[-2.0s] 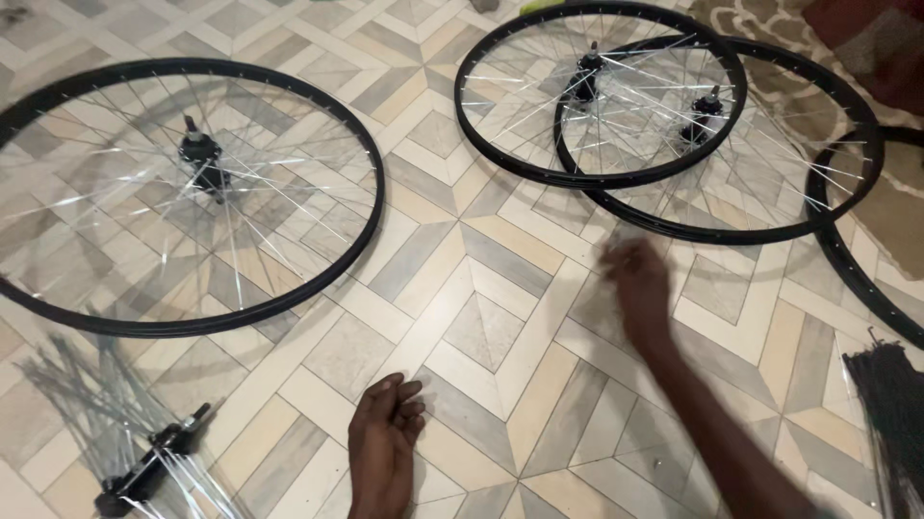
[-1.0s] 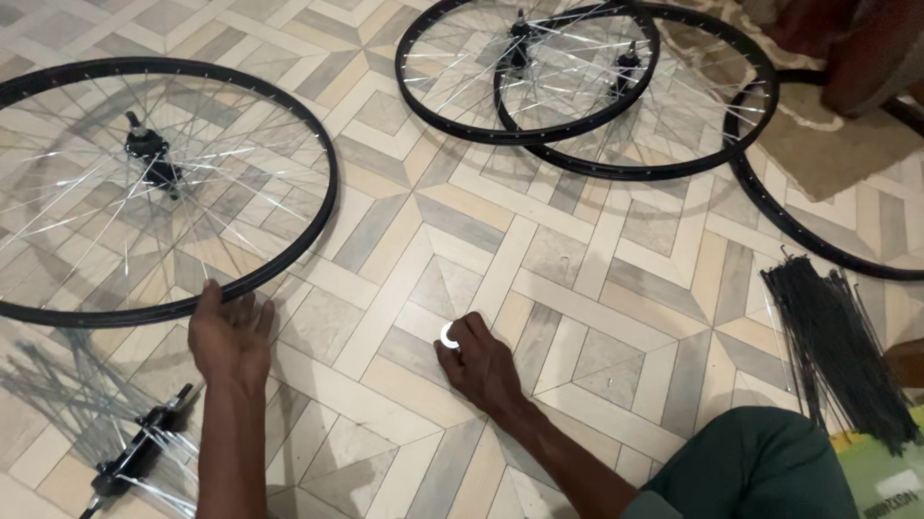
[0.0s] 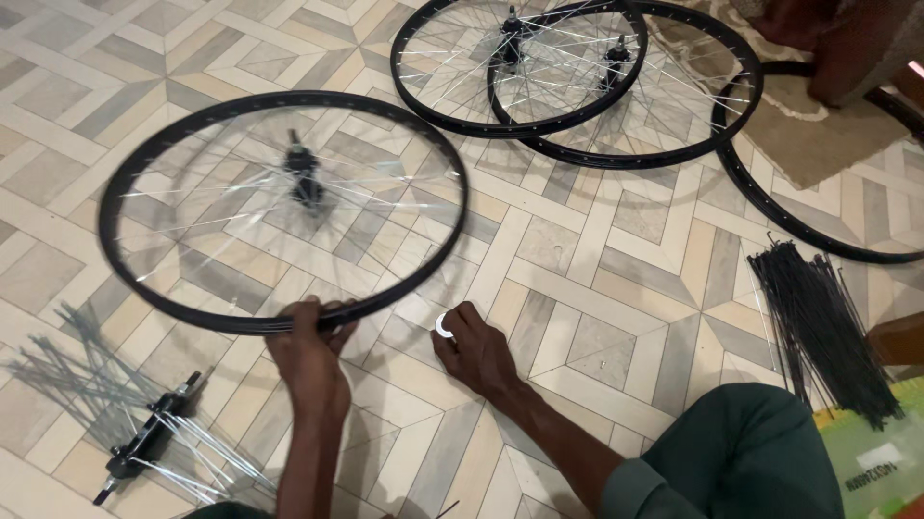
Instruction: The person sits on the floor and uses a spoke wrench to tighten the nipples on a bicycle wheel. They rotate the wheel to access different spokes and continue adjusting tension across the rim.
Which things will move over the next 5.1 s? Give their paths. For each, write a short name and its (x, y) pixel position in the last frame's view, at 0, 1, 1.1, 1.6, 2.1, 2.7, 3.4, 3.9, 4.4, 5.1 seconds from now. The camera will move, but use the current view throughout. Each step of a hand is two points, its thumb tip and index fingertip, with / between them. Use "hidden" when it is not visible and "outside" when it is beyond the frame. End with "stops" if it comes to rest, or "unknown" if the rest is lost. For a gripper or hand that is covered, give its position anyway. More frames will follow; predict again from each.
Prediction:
black-rimmed spoked bicycle wheel: (287, 206) (348, 257) (360, 263) (409, 287) (441, 305) (493, 323) (507, 318) (507, 315) (496, 316) (496, 316)
round silver spoke wrench: (445, 324) (454, 402) (496, 347) (514, 405) (468, 370) (400, 318) (371, 301) (379, 289) (367, 290) (361, 295)
left hand: (309, 301)/(314, 304) (263, 341)/(291, 348) (253, 341)/(288, 351) (224, 346)/(279, 354) (294, 334)/(288, 309) (302, 326)/(328, 304) (358, 320)/(359, 300) (366, 315)/(358, 293) (341, 314)/(346, 293) (341, 315)/(346, 295)
right hand: (436, 335)/(447, 328) (440, 424)/(447, 412) (478, 365)/(494, 364) (491, 412)/(515, 413) (439, 470)/(462, 454) (390, 340)/(401, 322) (370, 302)/(378, 296) (381, 290)/(397, 282) (372, 297)/(383, 281) (353, 311)/(366, 285)

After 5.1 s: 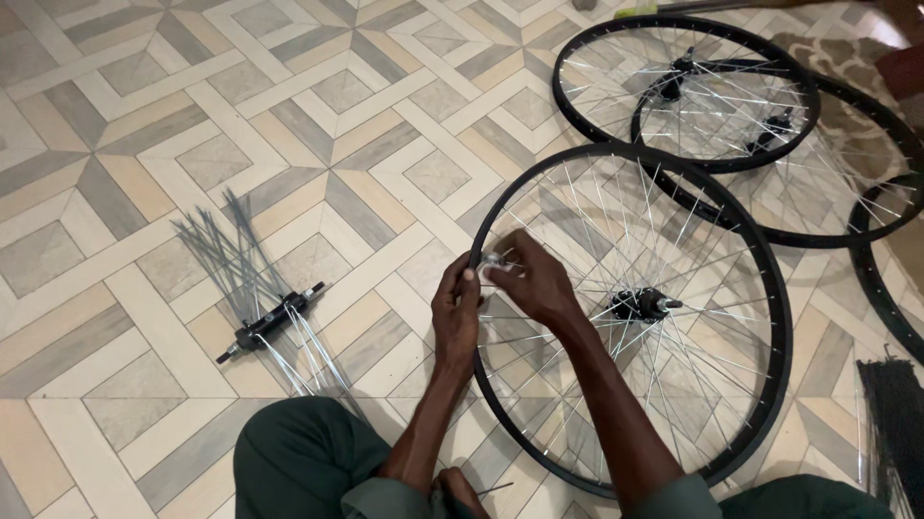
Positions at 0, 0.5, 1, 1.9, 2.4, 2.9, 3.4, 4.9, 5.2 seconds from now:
round silver spoke wrench: (494, 261) (493, 256) (494, 263) (510, 261) (504, 239) (503, 239) (506, 241) (501, 237) (515, 245)
right hand: (484, 272)/(500, 253) (487, 266)/(501, 251) (483, 261)/(494, 253) (496, 269)/(514, 244) (506, 229)/(506, 248) (489, 247)/(505, 251) (492, 249)/(506, 240) (491, 248)/(510, 247) (506, 255)/(524, 234)

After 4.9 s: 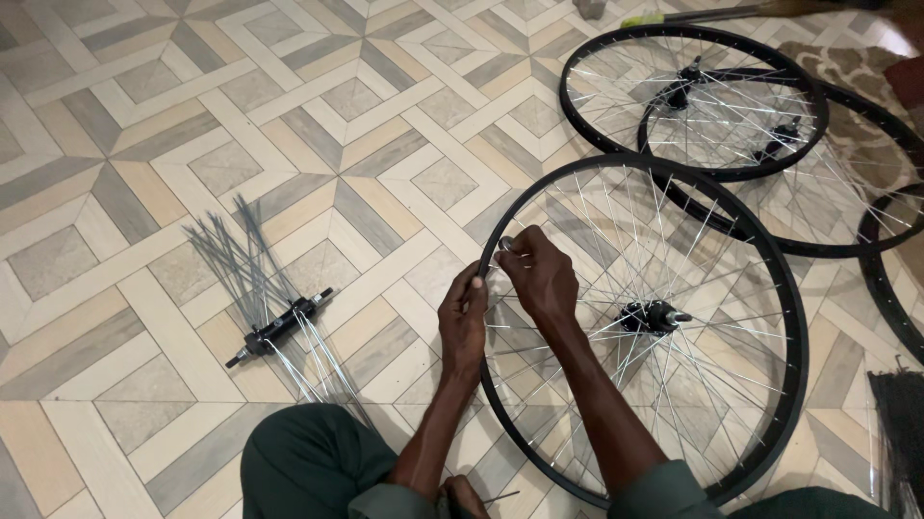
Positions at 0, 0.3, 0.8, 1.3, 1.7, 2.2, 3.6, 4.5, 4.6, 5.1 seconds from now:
round silver spoke wrench: (508, 245) (523, 253) (497, 289) (495, 289) (492, 294) (491, 295) (497, 292) (508, 320) (489, 318) (497, 287)
right hand: (498, 255)/(517, 255) (514, 263)/(532, 242) (497, 301)/(494, 266) (490, 296)/(496, 280) (487, 310)/(494, 285) (488, 304)/(494, 290) (493, 309)/(503, 299) (500, 337)/(500, 311) (498, 334)/(491, 313) (492, 289)/(506, 288)

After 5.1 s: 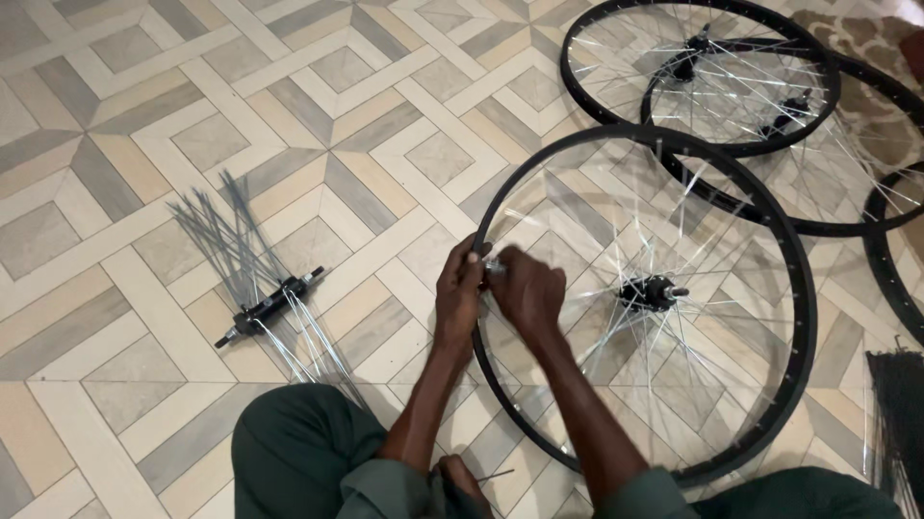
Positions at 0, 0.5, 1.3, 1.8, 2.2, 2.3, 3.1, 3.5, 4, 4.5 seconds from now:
round silver spoke wrench: (494, 267) (501, 247) (504, 242) (505, 244) (496, 246) (499, 243) (492, 262) (489, 261) (495, 267) (497, 265)
left hand: (474, 255)/(481, 237) (475, 258)/(481, 238) (476, 256)/(482, 248) (477, 257)/(483, 249) (474, 257)/(482, 249) (473, 258)/(480, 246) (471, 256)/(478, 258) stops
right hand: (488, 268)/(503, 267) (496, 257)/(511, 250) (500, 252)/(519, 244) (494, 253)/(514, 238) (488, 249)/(508, 247) (488, 245)/(507, 240) (495, 271)/(505, 253) (494, 261)/(501, 256) (480, 270)/(497, 263) (491, 274)/(500, 262)

